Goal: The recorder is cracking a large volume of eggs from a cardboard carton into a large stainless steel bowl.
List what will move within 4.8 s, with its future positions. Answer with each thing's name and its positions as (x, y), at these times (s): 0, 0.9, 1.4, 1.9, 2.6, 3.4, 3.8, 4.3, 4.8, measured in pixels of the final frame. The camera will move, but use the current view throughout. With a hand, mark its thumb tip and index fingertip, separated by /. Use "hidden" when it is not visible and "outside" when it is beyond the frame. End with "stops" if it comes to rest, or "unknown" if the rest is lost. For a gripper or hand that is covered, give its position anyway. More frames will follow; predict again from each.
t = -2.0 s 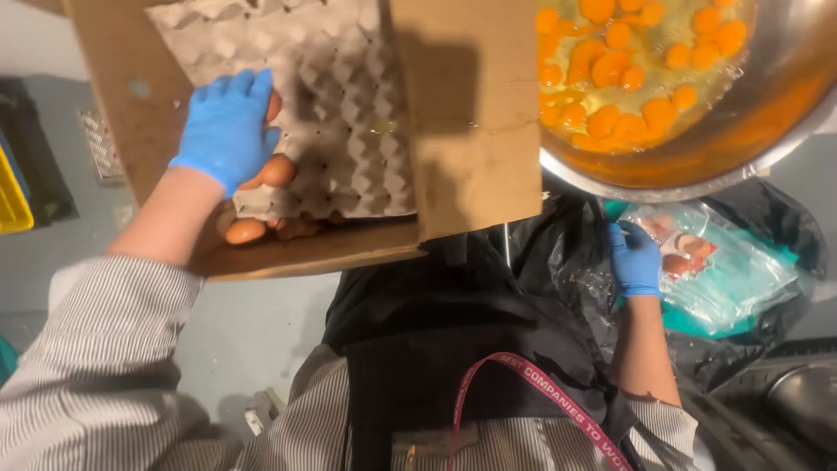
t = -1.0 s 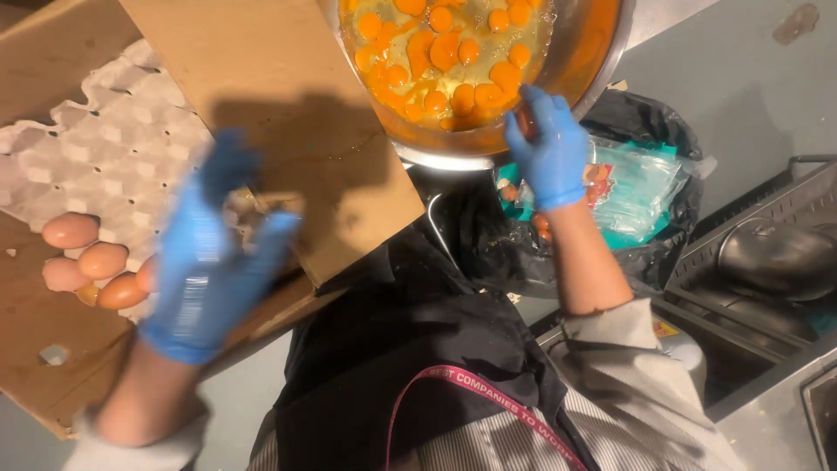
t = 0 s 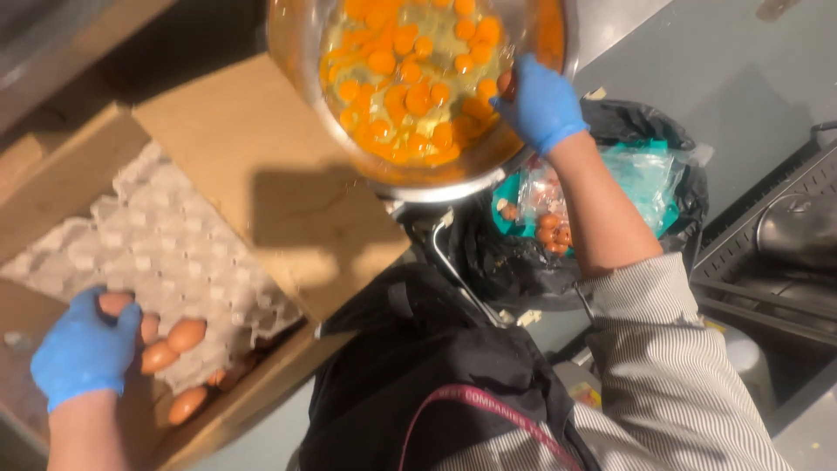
brown egg: (115, 304) (465, 177) (490, 133) (593, 97) hidden hidden hidden hidden hidden
brown egg: (148, 326) hidden hidden (103, 334) (501, 142) (595, 156) hidden hidden hidden
left hand: (131, 310)/(105, 299) (366, 267)/(351, 210) (197, 282)/(182, 254) (141, 339)/(101, 316) (158, 309)/(111, 296) (116, 350)/(98, 348) (114, 334)/(101, 331) (68, 352)/(61, 352) (298, 144)/(332, 147)
right hand: (491, 101)/(515, 79) (436, 193)/(439, 155) (474, 129)/(481, 110) (571, 122)/(591, 87) (493, 141)/(511, 118) (582, 148)/(607, 136) (570, 167)/(591, 143) (553, 151)/(562, 118) (521, 152)/(530, 117)

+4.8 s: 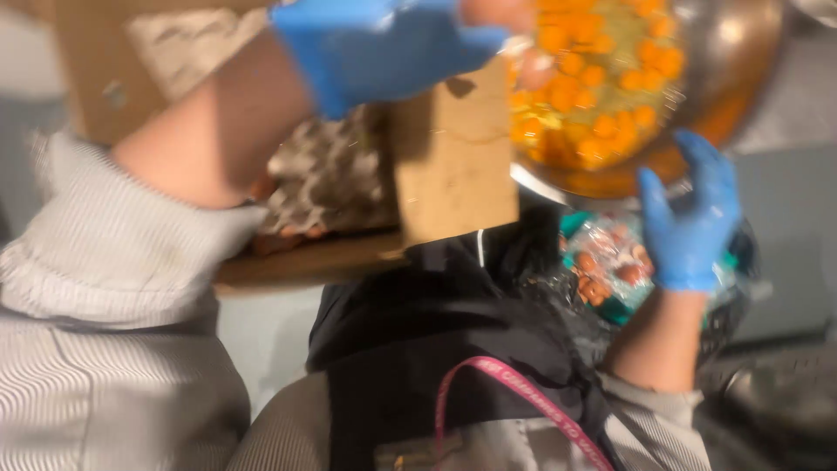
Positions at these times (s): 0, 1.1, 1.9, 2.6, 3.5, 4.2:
brown egg: hidden hidden hidden (218, 181) (622, 133) (706, 99)
brown egg: hidden hidden (626, 156) (645, 81) hidden hidden
left hand: (516, 42)/(529, 66) (238, 174)/(248, 132) (267, 171)/(233, 129) (223, 197)/(212, 160) (403, 154)/(384, 101) (248, 235)/(230, 223)
right hand: (647, 178)/(682, 148) (652, 148)/(668, 115) (605, 152)/(630, 127) (625, 91)/(662, 80) (599, 132)/(621, 103) (673, 97)/(706, 97)

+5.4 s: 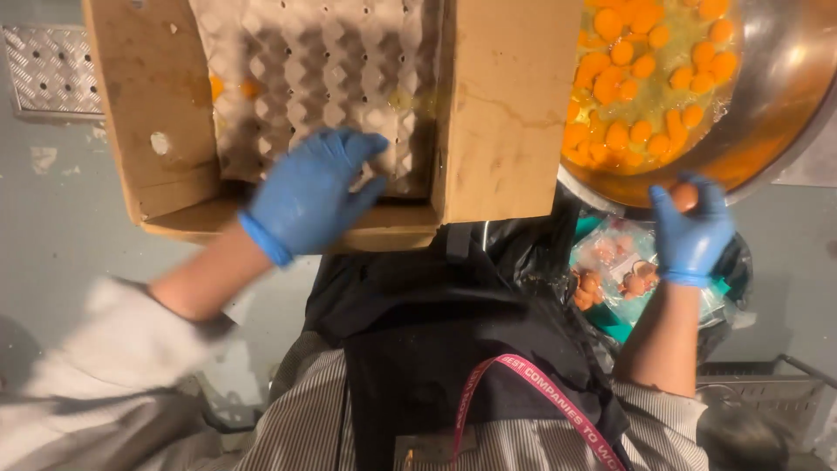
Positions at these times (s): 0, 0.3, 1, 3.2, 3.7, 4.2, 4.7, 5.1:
pulp egg tray: (324, 79) (324, 79) (290, 71) outside hidden hidden hidden hidden
brown egg: (683, 196) (721, 130) hidden hidden hidden hidden hidden hidden
brown egg: hidden hidden hidden (474, 203) (474, 203) (470, 195) (478, 179) (488, 161)
left hand: (381, 187)/(381, 138) (341, 155)/(372, 113) (269, 152)/(320, 123) unknown
right hand: (663, 186)/(684, 180) (699, 134)/(725, 122) (686, 265)/(767, 252) unknown

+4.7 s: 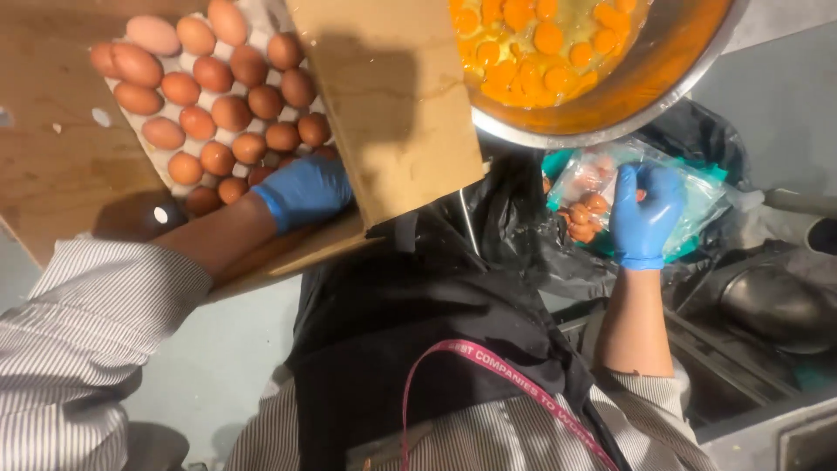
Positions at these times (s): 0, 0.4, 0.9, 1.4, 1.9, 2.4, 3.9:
brown egg: (339, 208) (318, 200) (278, 185) (574, 127) (610, 68) hidden hidden
brown egg: (136, 64) (136, 64) (136, 64) (157, 83) (180, 104) (206, 127) hidden
left hand: (347, 186)/(353, 179) (361, 178)/(369, 163) (302, 205)/(285, 154) (145, 83)/(121, 61) (129, 108)/(132, 82) (248, 158)/(203, 98) (185, 41)/(177, 18)
right hand: (624, 169)/(626, 172) (513, 234)/(513, 233) (517, 207)/(539, 171) (565, 127)/(580, 104) (594, 76)/(618, 53) (571, 183)/(634, 133) (616, 159)/(651, 142)

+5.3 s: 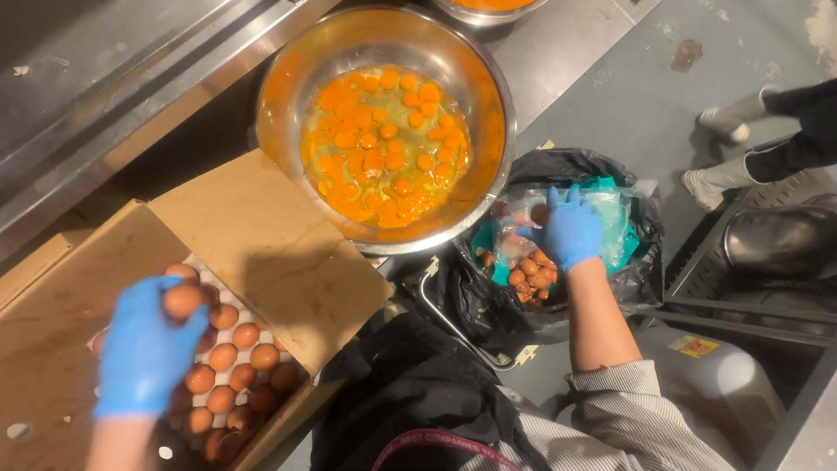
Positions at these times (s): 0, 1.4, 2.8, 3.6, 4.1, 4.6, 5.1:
brown egg: hidden (209, 310) (534, 179) hidden hidden hidden hidden
brown egg: hidden hidden hidden (488, 176) (453, 128) hidden hidden
brown egg: hidden hidden hidden (268, 322) (267, 315) (266, 304) (465, 203)
left hand: (213, 309)/(193, 289) (230, 318)/(216, 294) (266, 311)/(265, 292) (236, 291)/(223, 274) (287, 321)/(287, 308) (285, 321)/(255, 289) (203, 333)/(199, 330)
right hand: (513, 221)/(544, 180) (530, 194)/(548, 160) (519, 184)/(535, 170) (475, 180)/(478, 165) (445, 136)/(457, 124) (501, 236)/(493, 185) (449, 207)/(454, 190)

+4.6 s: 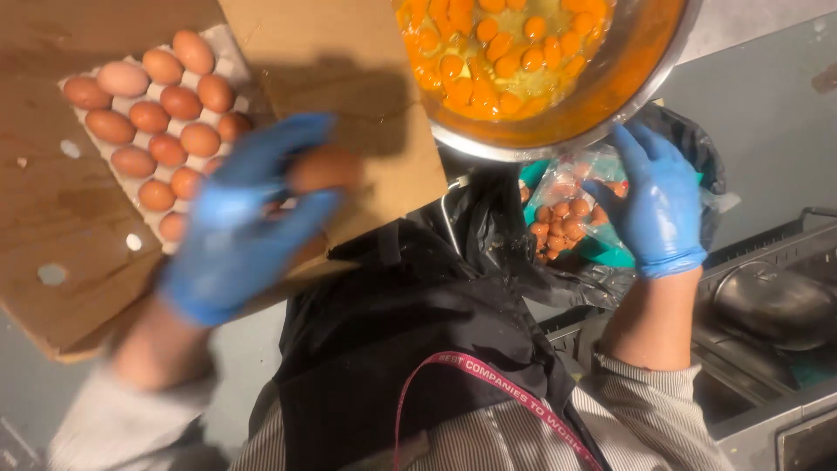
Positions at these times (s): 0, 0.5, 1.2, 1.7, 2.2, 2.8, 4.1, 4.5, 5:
brown egg: (324, 170) (551, 139) (674, 123) hidden hidden hidden hidden hidden hidden
brown egg: hidden hidden hidden (336, 234) (578, 124) (655, 127) hidden hidden hidden
brown egg: hidden hidden (247, 201) (247, 201) (262, 190) (192, 176) (616, 113) hidden hidden
brown egg: hidden hidden hidden hidden hidden hidden hidden (429, 184) (572, 104)
left hand: (335, 200)/(316, 144) (213, 169)/(209, 164) (287, 236)/(287, 235) (352, 254)/(341, 198) (267, 204)/(267, 173) (215, 201)/(209, 156) (236, 134)/(232, 132) (417, 212)/(419, 136) (227, 90)/(219, 78)
right hand: (585, 194)/(613, 132) (532, 136)/(549, 118) (636, 115)/(654, 108) (477, 217)/(501, 171) (555, 133)/(577, 113) (633, 131)/(665, 101) (582, 104)/(615, 82) (512, 168)/(550, 132) (544, 117)/(573, 103)

